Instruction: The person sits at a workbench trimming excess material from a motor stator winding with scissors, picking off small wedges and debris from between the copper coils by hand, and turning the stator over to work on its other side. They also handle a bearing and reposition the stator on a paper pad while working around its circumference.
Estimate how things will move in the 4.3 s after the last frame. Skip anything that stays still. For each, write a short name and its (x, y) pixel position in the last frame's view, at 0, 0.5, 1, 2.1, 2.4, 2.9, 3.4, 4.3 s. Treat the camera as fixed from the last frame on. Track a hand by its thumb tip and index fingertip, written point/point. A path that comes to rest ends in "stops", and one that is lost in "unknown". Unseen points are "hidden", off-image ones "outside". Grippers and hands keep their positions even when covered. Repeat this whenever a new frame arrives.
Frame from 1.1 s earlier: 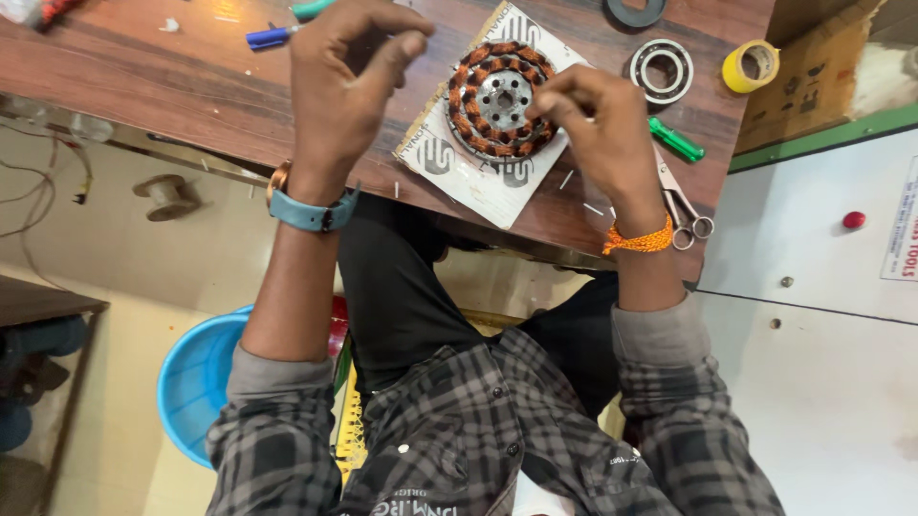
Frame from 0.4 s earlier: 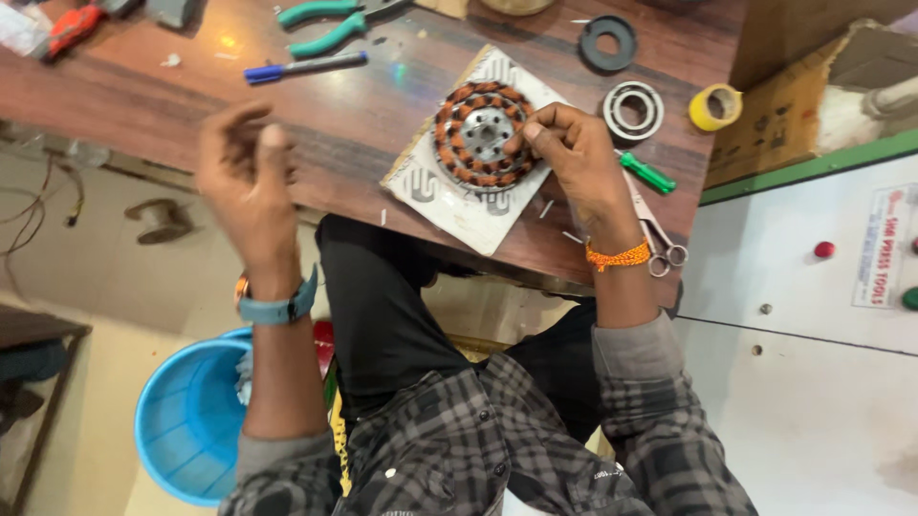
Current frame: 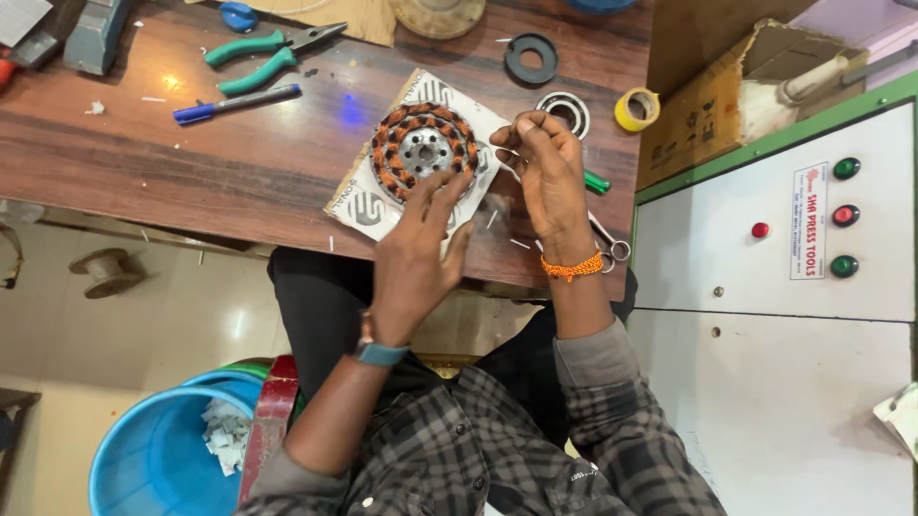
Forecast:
left hand: (467, 227)/(464, 184) (453, 264)/(471, 248) (386, 236)/(377, 217) (434, 165)/(425, 159) (462, 192)/(456, 178) (443, 201)/(429, 134) (456, 201)/(443, 152) (465, 190)/(454, 171)
right hand: (526, 125)/(518, 127) (548, 129)/(543, 131) (507, 169)/(510, 169) (524, 156)/(524, 159) (510, 134)/(509, 142) (475, 172)/(480, 169) (473, 168)/(476, 163) (467, 172)/(467, 165)

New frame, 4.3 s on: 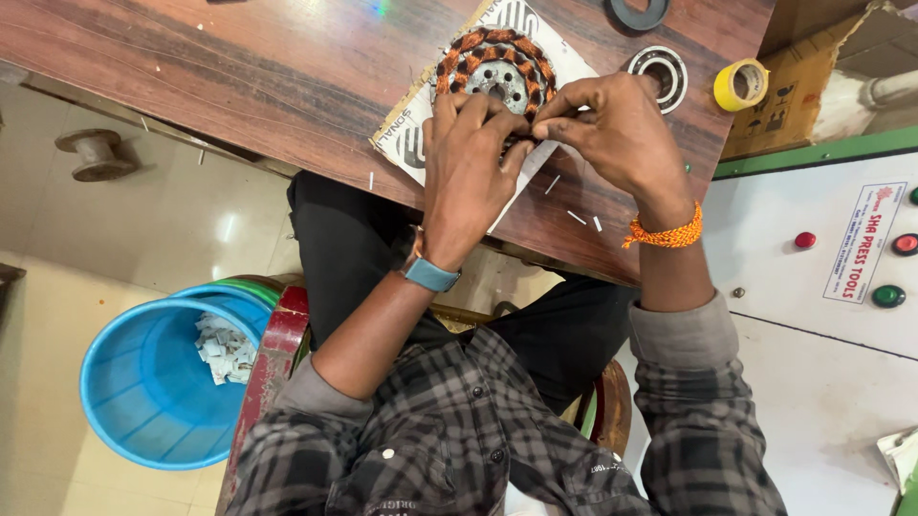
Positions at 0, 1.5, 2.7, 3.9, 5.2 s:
left hand: (531, 147)/(523, 123) (518, 128)/(515, 118) (517, 107)/(511, 102) (516, 115)/(512, 106) (520, 124)/(516, 116)
right hand: (537, 126)/(537, 117) (551, 124)/(545, 49) (518, 151)/(512, 132) (540, 132)/(560, 120) (533, 118)/(541, 106)

